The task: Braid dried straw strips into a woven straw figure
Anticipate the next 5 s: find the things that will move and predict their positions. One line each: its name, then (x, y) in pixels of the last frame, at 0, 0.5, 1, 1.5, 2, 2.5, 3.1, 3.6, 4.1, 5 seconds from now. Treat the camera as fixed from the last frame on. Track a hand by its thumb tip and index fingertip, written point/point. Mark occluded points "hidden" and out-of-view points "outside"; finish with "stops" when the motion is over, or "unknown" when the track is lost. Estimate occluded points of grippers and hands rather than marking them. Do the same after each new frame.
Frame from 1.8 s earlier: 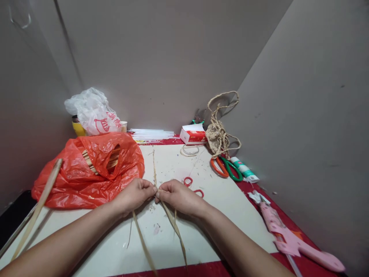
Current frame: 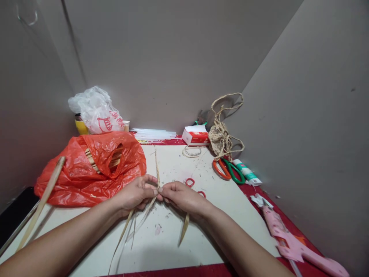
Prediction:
braided straw strands: (159, 186) (159, 189) (159, 189) (159, 190) (158, 191) (158, 192) (160, 193) (157, 188) (160, 191) (159, 194)
wide dried straw strip: (42, 203) (42, 203) (42, 203) (42, 203) (42, 203) (42, 203) (42, 203) (42, 203) (42, 203) (56, 234)
left hand: (162, 190)/(157, 183) (160, 200)/(162, 203) (173, 206)/(170, 202) (159, 198)/(160, 198) (160, 194)/(157, 200) (161, 194)/(155, 201) (164, 197)/(157, 202) (161, 197)/(158, 202) (162, 203)/(156, 206) (73, 177)/(73, 178)
right hand: (159, 191)/(161, 202) (163, 196)/(163, 206) (158, 199)/(161, 210) (158, 196)/(161, 203) (161, 199)/(169, 204) (167, 200)/(173, 211) (161, 224)/(168, 232) (154, 190)/(158, 202) (157, 195)/(166, 204) (158, 195)/(164, 206)

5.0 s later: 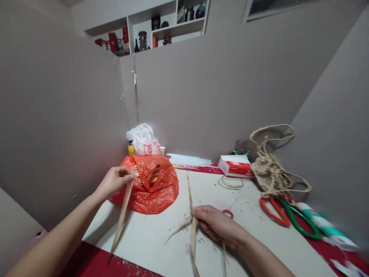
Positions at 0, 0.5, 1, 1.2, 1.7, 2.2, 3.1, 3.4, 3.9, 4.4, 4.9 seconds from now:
wide dried straw strip: (123, 211) (182, 243) (183, 242) (187, 243) (190, 209) (78, 126) (135, 205) stops
narrow dried straw strip: hidden hidden hidden hidden hidden (190, 247) (186, 236) (183, 238) (170, 237) (161, 234) (156, 237)
left hand: (134, 178)/(133, 180) (191, 209)/(184, 211) (192, 212)/(186, 213) (192, 213)/(186, 213) (182, 184)/(177, 188) (63, 92)/(61, 85) (194, 203)/(188, 206) (189, 205)/(182, 207) (186, 203)/(181, 203) (197, 208)/(190, 208) (198, 210)/(191, 210)
right hand: (191, 211)/(197, 224) (192, 209)/(195, 220) (189, 210)/(200, 220) (190, 212)/(201, 220) (188, 213)/(194, 223) (185, 213)/(197, 223) (190, 207)/(198, 218) (190, 207)/(188, 217) (190, 206)/(189, 217) (193, 207)/(193, 218) (194, 205)/(196, 218)

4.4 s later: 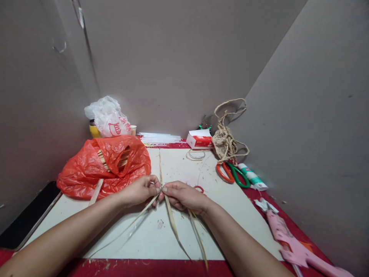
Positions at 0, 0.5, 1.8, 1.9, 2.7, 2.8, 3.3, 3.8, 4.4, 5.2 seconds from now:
narrow dried straw strip: (130, 225) (124, 231) (138, 235) (138, 235) hidden hidden hidden hidden hidden hidden
left hand: (166, 189)/(160, 190) (167, 190)/(161, 191) (162, 190)/(159, 197) (162, 190)/(159, 196) (161, 188)/(158, 197) (159, 188)/(157, 198) (161, 202)/(161, 200) (160, 192)/(160, 202) (162, 193)/(157, 201) (159, 196)/(155, 203)
right hand: (163, 188)/(163, 199) (164, 186)/(165, 198) (162, 190)/(167, 200) (162, 191)/(168, 201) (160, 191)/(165, 200) (159, 188)/(168, 196) (156, 192)/(163, 199) (161, 193)/(161, 201) (164, 197)/(169, 205) (164, 203)/(164, 214)

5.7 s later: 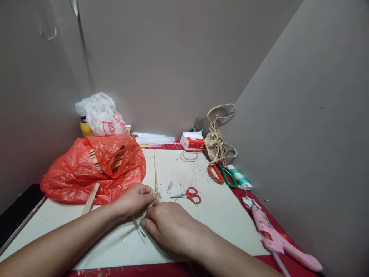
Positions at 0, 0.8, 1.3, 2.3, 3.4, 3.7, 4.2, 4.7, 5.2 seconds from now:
small red-handled scissors: (188, 195) (188, 195) (188, 195) (188, 195) (188, 195) (188, 195) (188, 196) (188, 203) (178, 206)
left hand: (159, 196)/(154, 204) (156, 200)/(153, 205) (161, 202)/(162, 210) (155, 200)/(156, 210) (161, 202)/(154, 208) (161, 199)/(156, 209) (160, 202)/(156, 210) (161, 201)/(150, 212) (161, 198)/(149, 210)
right hand: (148, 221)/(153, 226) (154, 196)/(161, 206) (155, 197)/(162, 208) (157, 203)/(158, 210) (154, 214)/(155, 224) (177, 203)/(177, 211) (202, 198)/(195, 198) (194, 211)/(187, 202) (184, 215)/(181, 206)

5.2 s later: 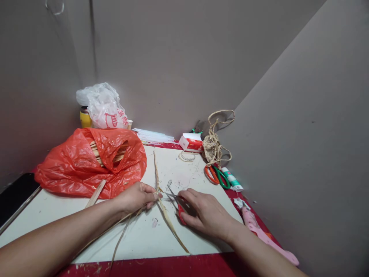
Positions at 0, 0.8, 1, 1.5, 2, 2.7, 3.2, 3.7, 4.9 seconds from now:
small red-handled scissors: (178, 202) (167, 197) (168, 197) (175, 193) (194, 174) stops
left hand: (164, 194)/(151, 205) (164, 194)/(165, 198) (165, 194)/(165, 198) (165, 195)/(166, 197) (164, 194)/(165, 198) (164, 193)/(162, 203) (163, 195)/(162, 202) (159, 198)/(156, 207) (149, 99)/(151, 99)
right hand: (184, 211)/(180, 203) (173, 207)/(174, 204) (173, 209)/(175, 206) (178, 203)/(177, 204) (199, 178)/(199, 178) (162, 185)/(161, 192) (158, 188)/(163, 200) (157, 193)/(163, 206) (155, 199)/(155, 203)

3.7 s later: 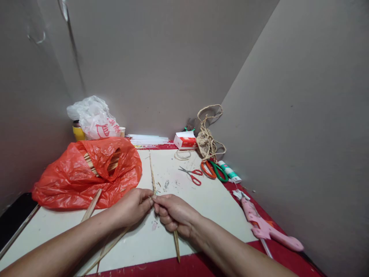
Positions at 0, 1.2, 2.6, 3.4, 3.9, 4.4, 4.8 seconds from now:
braided straw strands: (154, 194) (151, 198) stops
left hand: (155, 201)/(153, 211) (126, 110)/(130, 110) (157, 204)/(155, 210) (154, 207)/(151, 214) (156, 203)/(154, 215) (159, 201)/(154, 210) (158, 208)/(155, 217)
right hand: (153, 197)/(159, 209) (151, 203)/(151, 207) (153, 202)/(157, 208) (157, 208)/(156, 214) (150, 228)/(149, 238) (158, 199)/(156, 203) (153, 200)/(154, 216)

